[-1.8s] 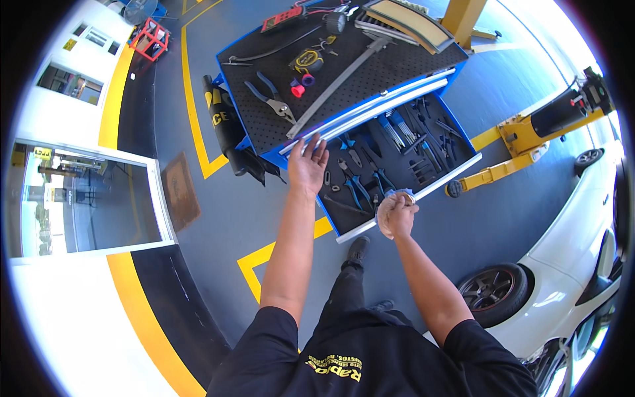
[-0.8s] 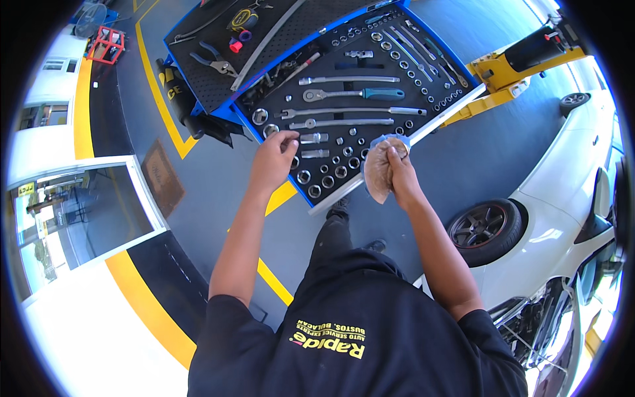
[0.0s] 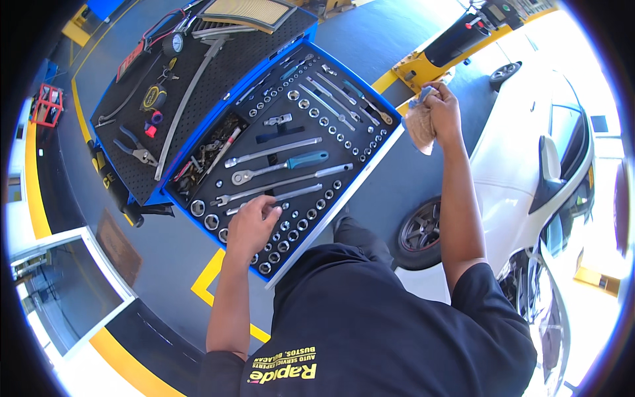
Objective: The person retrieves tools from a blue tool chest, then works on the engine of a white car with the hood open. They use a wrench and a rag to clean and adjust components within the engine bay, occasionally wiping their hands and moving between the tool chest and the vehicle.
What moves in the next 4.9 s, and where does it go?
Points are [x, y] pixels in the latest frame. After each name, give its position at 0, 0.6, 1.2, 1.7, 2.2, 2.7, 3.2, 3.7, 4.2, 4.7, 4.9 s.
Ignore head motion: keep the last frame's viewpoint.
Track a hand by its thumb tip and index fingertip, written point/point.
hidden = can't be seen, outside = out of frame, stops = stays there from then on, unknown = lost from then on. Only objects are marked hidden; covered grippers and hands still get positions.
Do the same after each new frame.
dirty beige and blue rag: [421, 123] [321, 150] [322, 120] [371, 139] [390, 142] [352, 185] [307, 169] [371, 166] [401, 185] [395, 182] [391, 202]
ratchet with blue handle: [365, 101] [347, 100] [380, 68] [400, 113] [413, 125] [434, 141] [422, 146] [423, 146] [426, 153] [420, 154] [359, 179]
short chrome extension bar: hidden hidden hidden [377, 115] [396, 121] [411, 126] [393, 131] [394, 134] [399, 153] [385, 147] [351, 155]
small chrome socket: hidden hidden hidden hidden hidden hidden hidden [368, 139] [389, 158] [369, 155] [338, 142]
left hand: [282, 212]/[274, 201] [360, 139]/[358, 130] [357, 123]/[358, 120] [372, 129]/[367, 121] [391, 139]/[382, 125] [352, 159]/[349, 154] [351, 174]/[350, 168] [365, 142]/[360, 142] [392, 158]/[384, 158] [382, 153]/[366, 149] [373, 174]/[335, 155]
right hand: [425, 97]/[422, 85] [376, 121]/[369, 120] [378, 78]/[376, 77] [395, 97]/[390, 115] [397, 112]/[389, 117] [413, 117]/[415, 122] [396, 120]/[397, 126] [397, 124]/[398, 128] [403, 147]/[404, 146] [390, 143]/[385, 142] [380, 175]/[348, 154]

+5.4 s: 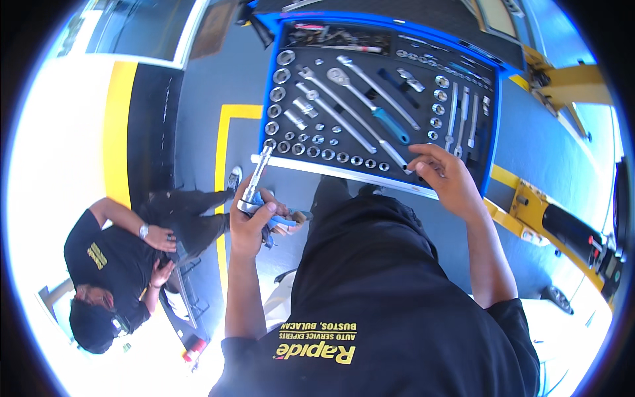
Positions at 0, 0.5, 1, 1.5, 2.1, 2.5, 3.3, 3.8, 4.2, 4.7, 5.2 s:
dirty beige and blue rag: [283, 222] [250, 220] [274, 198] [288, 205] [286, 218] [292, 218] [261, 236] [261, 263] [284, 273] [313, 272] [296, 282]
ratchet with blue handle: [258, 215] [235, 211] [266, 188] [290, 195] [285, 205] [275, 201] [244, 225] [246, 244] [265, 249] [291, 256] [275, 254]
short chrome extension bar: [256, 178] [244, 181] [283, 168] [300, 170] [298, 185] [303, 188] [248, 188] [247, 210] [252, 217] [258, 225] [264, 234]
small chrome socket: [268, 150] [257, 168] [301, 162] [315, 163] [312, 180] [319, 183] [252, 172] [247, 196] [261, 210] [260, 216] [260, 223]
long chrome extension bar: [473, 121] [473, 121] [473, 121] [473, 121] [473, 121] [474, 115] [236, 209] [236, 230] [255, 235] [279, 234] [270, 237]
deep chrome spark plug socket: [295, 119] [295, 119] [295, 119] [295, 119] [295, 119] [295, 119] [295, 119] [295, 119] [296, 113] [297, 113] [276, 200]
left hand: [272, 202]/[265, 171] [234, 192]/[246, 182] [272, 173]/[282, 171] [286, 173]/[297, 173] [287, 184]/[292, 188] [292, 190]/[300, 186] [242, 207]/[257, 206] [250, 229]/[256, 230] [274, 242]/[274, 234] [294, 242]/[294, 229] [282, 242]/[280, 233]
right hand: [416, 165]/[410, 149] [384, 133]/[382, 123] [459, 154]/[460, 148] [493, 113]/[491, 110] [459, 162]/[460, 158] [466, 127]/[482, 122] [269, 168]/[271, 163] [331, 128]/[328, 121] [301, 118]/[297, 105] [286, 105]/[294, 99] [257, 184]/[277, 188]

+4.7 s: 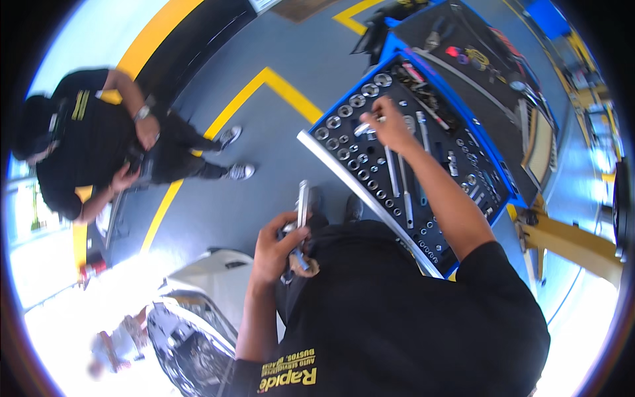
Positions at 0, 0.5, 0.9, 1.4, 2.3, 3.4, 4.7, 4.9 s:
dirty beige and blue rag: [304, 264] [287, 265] [215, 189] [206, 109] outside outside outside outside
ratchet with blue handle: [292, 238] [282, 229] [211, 158] [219, 86] outside outside outside outside
short chrome extension bar: [280, 193] [283, 205] [217, 131] [236, 68] hidden outside outside outside
small chrome socket: [286, 186] [286, 192] [221, 118] [244, 61] hidden hidden outside outside
long chrome extension bar: [302, 213] [297, 211] [215, 136] [232, 66] outside outside outside outside
deep chrome spark plug socket: [365, 127] [318, 183] [249, 60] [271, 31] outside outside outside outside
black Rapide fender cover: [385, 28] [385, 28] [385, 28] [385, 28] [385, 28] [385, 28] outside outside
left hand: [305, 228]/[307, 217] [300, 222]/[295, 212] [224, 150]/[229, 145] [231, 82]/[238, 83] outside outside outside outside
right hand: [360, 114]/[368, 114] [309, 158]/[320, 173] [259, 39]/[254, 56] [270, 36]/[268, 36] outside outside outside/[421, 4] outside

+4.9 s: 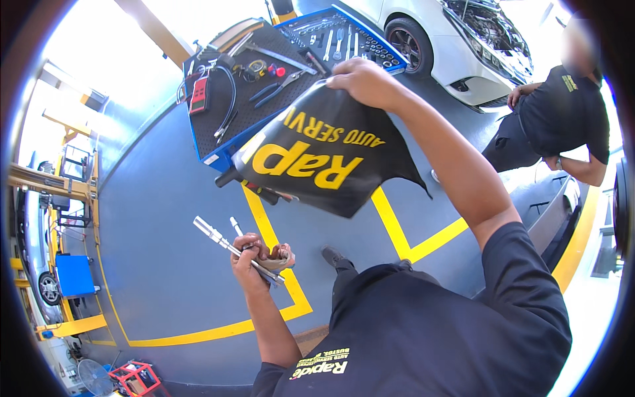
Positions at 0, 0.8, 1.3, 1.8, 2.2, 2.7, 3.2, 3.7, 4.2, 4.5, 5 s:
dirty beige and blue rag: [278, 258] [542, 255] [562, 255] [591, 219] [601, 157] [595, 140] [566, 135] [542, 76] hidden hidden hidden
ratchet with blue handle: [254, 256] [522, 245] [549, 254] [582, 215] hidden hidden hidden hidden hidden [540, 87] [540, 86]
short chrome extension bar: [239, 231] hidden hidden hidden hidden hidden hidden [528, 60] [526, 71] [534, 82] [535, 83]
small chrome socket: [233, 220] hidden hidden hidden hidden hidden hidden [526, 54] [522, 66] [530, 79] [530, 79]
long chrome extension bar: [248, 258] [524, 228] [554, 248] [581, 207] [595, 157] [584, 134] [551, 130] [529, 64] [528, 78] [538, 87] [543, 93]
deep chrome spark plug socket: [206, 227] [534, 204] [567, 241] [586, 195] [600, 152] [587, 130] [547, 119] [524, 55] [524, 69] [535, 79] [538, 81]
black Rapide fender cover: [322, 154] [581, 266] [585, 287] [588, 276] [575, 192] [583, 173] [576, 142] [530, 104] [516, 109] stops
left hand: [253, 248]/[252, 237] [536, 236]/[534, 231] [562, 255]/[556, 256] [587, 218]/[585, 214] [597, 168]/[596, 164] [589, 146]/[588, 142] [556, 133]/[555, 131] [532, 71]/[532, 70] [530, 77]/[529, 76] [542, 87]/[537, 84] [542, 88]/[538, 83]

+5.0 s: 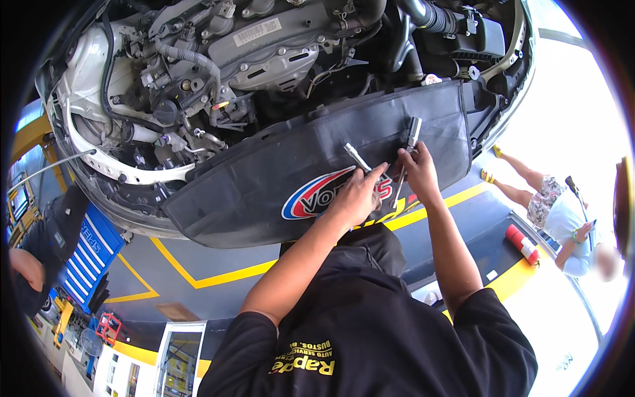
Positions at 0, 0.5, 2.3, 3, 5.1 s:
dirty beige and blue rag: hidden [307, 189] [286, 203] stops
ratchet with blue handle: [374, 184] [369, 175] [204, 72] [226, 40] [225, 33]
long chrome extension bar: [402, 179] [381, 178] stops
deep chrome spark plug socket: [414, 132] [397, 134] stops
left hand: [376, 194]/[382, 161] [297, 183]/[296, 169] [180, 40]/[185, 28] [192, 37]/[189, 20] [174, 39]/[168, 27]
right hand: [402, 149]/[407, 150] [352, 177]/[372, 163] [174, 50]/[180, 53] [184, 47]/[201, 24] [173, 46]/[178, 41]

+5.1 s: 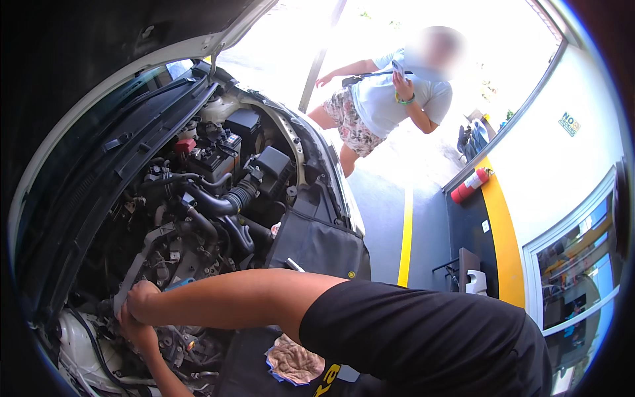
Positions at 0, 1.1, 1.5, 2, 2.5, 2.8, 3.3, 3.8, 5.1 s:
ratchet with blue handle: [167, 289] [152, 289] [148, 288] [149, 289] [159, 279] [161, 278] [161, 280] [154, 280] [288, 330]
left hand: [139, 306]/[128, 299] [151, 302]/[140, 298] [149, 300]/[138, 295] [147, 300]/[134, 294] [152, 302]/[140, 294] [152, 304]/[138, 296] [149, 302]/[137, 294] [150, 313]/[143, 302] [137, 310]/[130, 297]
right hand: [141, 311]/[141, 307] [155, 304]/[151, 298] [156, 302]/[149, 299] [156, 303]/[148, 297] [152, 300]/[147, 296] [152, 302]/[146, 296] [150, 304]/[147, 298] [157, 290]/[156, 283] [288, 336]/[282, 335]

